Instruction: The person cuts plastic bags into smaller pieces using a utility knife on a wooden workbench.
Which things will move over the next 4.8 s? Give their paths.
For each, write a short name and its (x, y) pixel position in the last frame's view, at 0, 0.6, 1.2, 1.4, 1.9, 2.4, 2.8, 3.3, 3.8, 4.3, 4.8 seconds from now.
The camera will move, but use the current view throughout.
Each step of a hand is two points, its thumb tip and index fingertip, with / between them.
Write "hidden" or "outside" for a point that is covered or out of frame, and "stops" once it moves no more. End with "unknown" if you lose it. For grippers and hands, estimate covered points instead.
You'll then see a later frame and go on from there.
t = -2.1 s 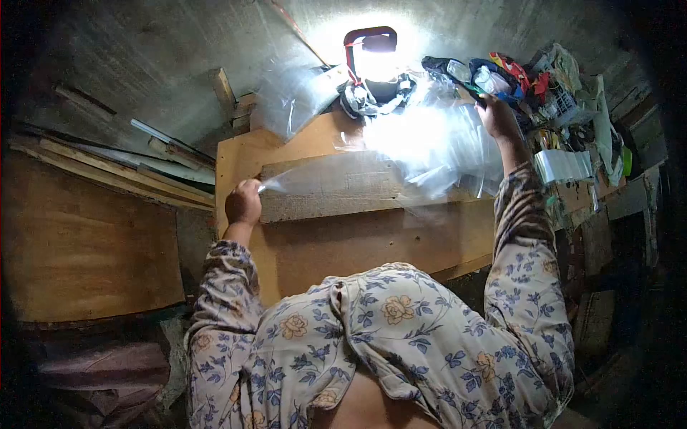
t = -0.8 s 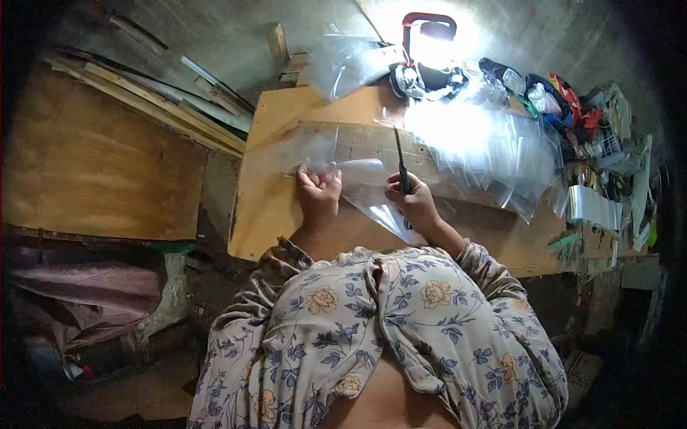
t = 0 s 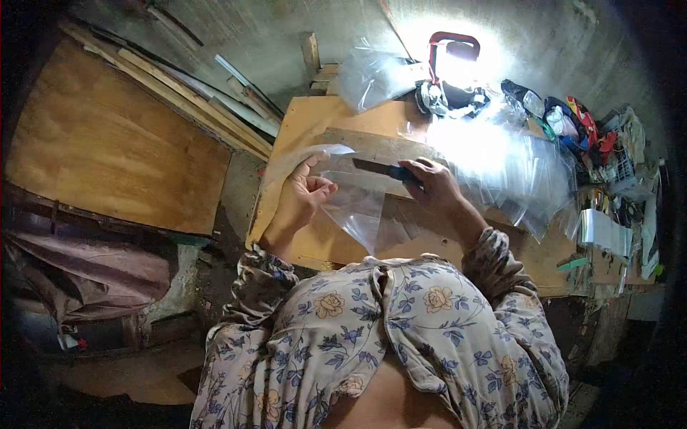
blue-handled utility knife: (393, 172) (370, 181) (361, 179) (369, 179) (410, 172) (536, 117) (398, 153) (415, 220) (352, 147) (371, 150) (319, 133)
long clear plastic bag strip: (347, 197) (356, 204) (356, 212) (360, 212) (372, 205) (345, 169) (322, 181) (331, 188) (302, 202) (295, 186) (291, 184)
left hand: (331, 188)/(325, 156) (342, 197)/(339, 169) (348, 187)/(348, 189) (350, 186)/(353, 188) (378, 181)/(379, 180) (387, 187)/(390, 172) (327, 210)/(345, 199) (252, 134)/(268, 124) (284, 157)/(306, 164) (295, 158)/(292, 153) (292, 146)/(293, 143)
right hand: (408, 180)/(404, 164) (389, 194)/(377, 174) (381, 196)/(376, 171) (387, 196)/(383, 170) (393, 195)/(402, 178) (521, 130)/(534, 121) (373, 163)/(374, 163) (415, 226)/(418, 221) (319, 164)/(331, 146) (328, 153)/(342, 148) (311, 147)/(321, 128)

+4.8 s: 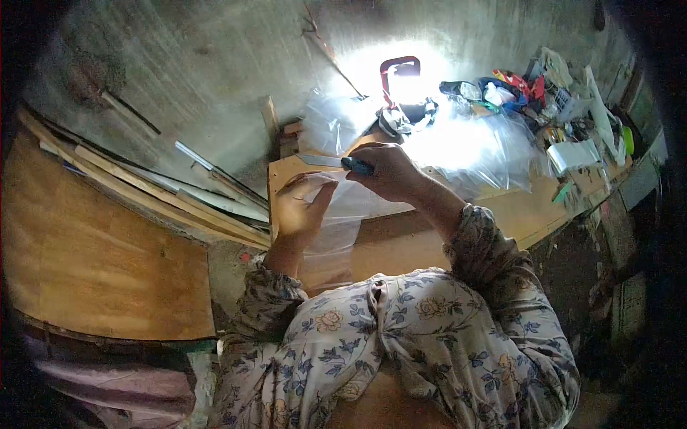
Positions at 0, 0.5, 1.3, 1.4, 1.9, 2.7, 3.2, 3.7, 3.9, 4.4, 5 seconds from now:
blue-handled utility knife: (350, 164) (333, 111) (411, 123) (422, 144) (424, 197) (422, 208) (465, 255) (443, 244) (451, 244) (420, 206) (489, 144)
long clear plastic bag strip: (339, 220) (329, 199) (362, 190) (366, 193) (382, 218) (360, 232) (356, 236) (356, 235) (356, 235) (352, 234) (364, 238)
left hand: (332, 182)/(331, 179) (319, 204)/(315, 201) (325, 185)/(318, 184) (338, 186)/(331, 189) (360, 207)/(348, 204) (438, 242)/(428, 223) (430, 234)/(435, 219) (429, 238)/(430, 210) (429, 239)/(431, 210) (420, 227)/(414, 195) (368, 252)/(351, 228)
right hand: (348, 179)/(349, 160) (332, 130)/(339, 123) (407, 140)/(408, 142) (412, 156)/(415, 159) (426, 205)/(430, 202) (444, 222)/(426, 194) (469, 271)/(473, 248) (446, 259)/(448, 243) (455, 255)/(455, 241) (418, 227)/(431, 208) (480, 156)/(489, 152)

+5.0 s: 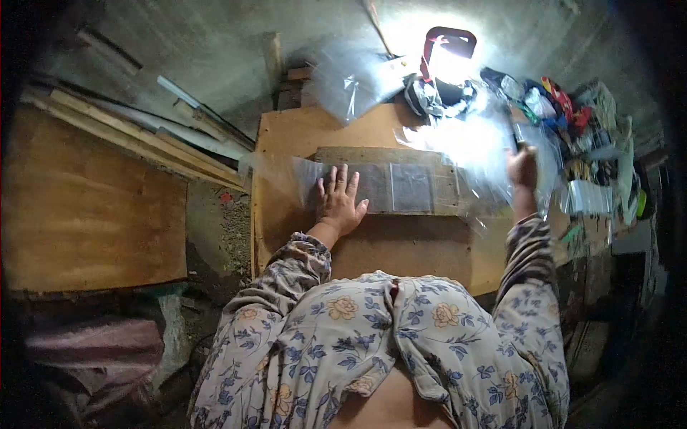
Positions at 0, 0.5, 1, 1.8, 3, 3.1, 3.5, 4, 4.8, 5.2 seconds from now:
blue-handled utility knife: (517, 139) (399, 177) (465, 239) (431, 169) (411, 53) (442, 46) (468, 52) (420, 172) (411, 184) (433, 224)
long clear plastic bag strip: (363, 186) (350, 181) (377, 200) (367, 222) (371, 181) (376, 180) (382, 179) (366, 194) (339, 206) (335, 200)
left hand: (363, 200)/(353, 172) (292, 196)/(292, 196) (285, 126)/(317, 112) (354, 188)/(345, 181) (347, 182)/(348, 175) (343, 182)/(346, 175) (337, 177)/(337, 172) (330, 178)/(326, 176) (418, 226)/(417, 207) (409, 211)/(419, 194)
right hand: (504, 147)/(514, 146) (406, 183)/(410, 178) (454, 250)/(454, 242) (398, 189)/(408, 161) (420, 85)/(431, 82) (437, 80)/(452, 75) (467, 94)/(464, 94) (420, 182)/(422, 181) (427, 197)/(417, 171) (431, 247)/(443, 217)

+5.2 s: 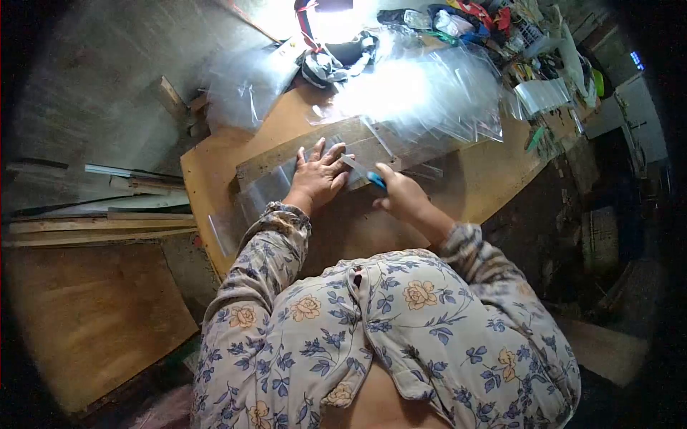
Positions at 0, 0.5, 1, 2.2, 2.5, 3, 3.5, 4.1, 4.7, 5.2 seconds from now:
blue-handled utility knife: (374, 178) (378, 190) (365, 154) (454, 61) (306, 122) (297, 128) (327, 141) (320, 142) (335, 137) (326, 143)
long clear plastic bag strip: (272, 193) (275, 189) (276, 187) (297, 175) (280, 185) (279, 199) (303, 210) (310, 208) (316, 207) (319, 212)
left hand: (344, 175)/(349, 156) (346, 174)/(349, 151) (348, 177)/(343, 141) (227, 213)/(224, 215) (240, 183)/(240, 181) (241, 174)/(248, 169) (265, 183)/(269, 182) (283, 184)/(285, 185) (265, 188)/(275, 188) (292, 192)/(282, 192)
right hand: (380, 200)/(381, 168) (389, 208)/(386, 190) (376, 165)/(374, 153) (451, 74)/(461, 72) (298, 149)/(289, 124) (285, 173)/(293, 156) (304, 166)/(307, 164) (309, 172)/(313, 168) (317, 172)/(315, 172) (321, 177)/(321, 162)

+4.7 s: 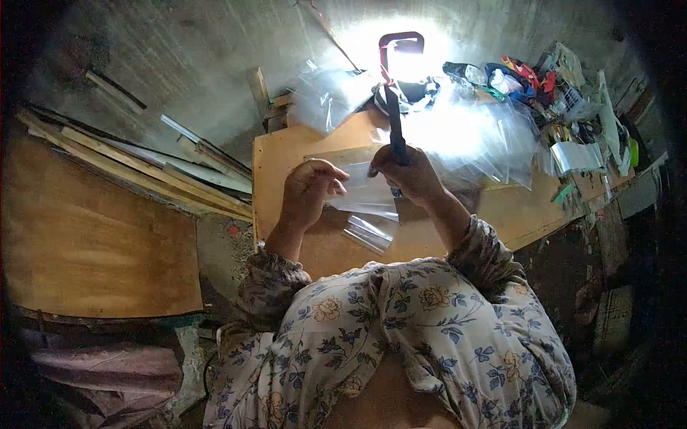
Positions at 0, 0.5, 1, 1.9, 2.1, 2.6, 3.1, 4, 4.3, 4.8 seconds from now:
blue-handled utility knife: (397, 142) (388, 145) (362, 152) (375, 151) (364, 151) (362, 167) (361, 186) (352, 173) (354, 175) (382, 187)
long clear plastic bag strip: (367, 198) (368, 203) (369, 205) (363, 205) (346, 202) (343, 205) (342, 207) (334, 200) stops
left hand: (327, 169)/(335, 172) (350, 180)/(342, 176) (357, 181)/(350, 173) (344, 162)/(349, 171) (338, 154)/(335, 161) (352, 165)/(348, 165) (350, 170)/(337, 168) (375, 208)/(371, 193) (373, 215)/(368, 190) (371, 211)/(368, 184)
right hand: (376, 168)/(374, 168) (379, 172)/(380, 162) (365, 170)/(372, 164) (372, 175)/(381, 172) (361, 174)/(364, 174) (368, 174)/(372, 176) (376, 188)/(365, 183) (374, 186)/(350, 163) (382, 192)/(359, 185) (386, 208)/(390, 176)

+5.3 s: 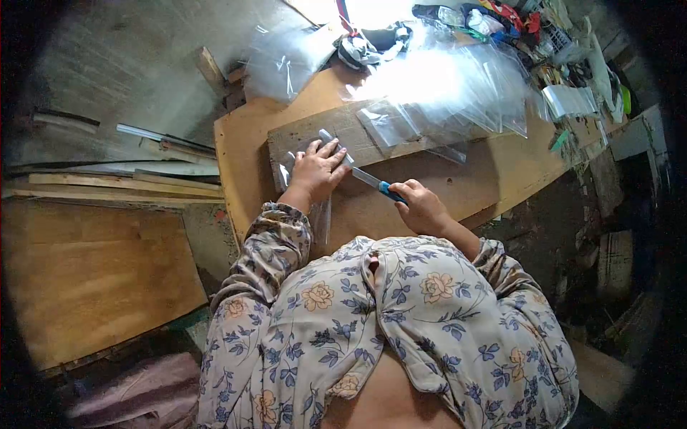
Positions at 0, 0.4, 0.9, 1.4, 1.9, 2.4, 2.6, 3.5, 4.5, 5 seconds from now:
blue-handled utility knife: (383, 188) (377, 183) (373, 180) (364, 173) (368, 170) (355, 153) (351, 149) (338, 127) (377, 111) (383, 133)
long clear plastic bag strip: (307, 180) (306, 179) (306, 179) (304, 178) (303, 178) (302, 178) (303, 179) (317, 180) (349, 128) (339, 138)
left hand: (345, 169)/(342, 151) (342, 162)/(343, 152) (344, 161)/(342, 151) (346, 160)/(329, 132) unknown
right hand: (400, 205)/(394, 187) (394, 199)/(388, 184) (389, 196)/(383, 181) (378, 192)/(373, 178) (384, 184)/(378, 175) (373, 166)/(370, 162) (368, 163)/(363, 154) (344, 139)/(349, 131) (363, 130)/(365, 114) (373, 148)/(375, 143)

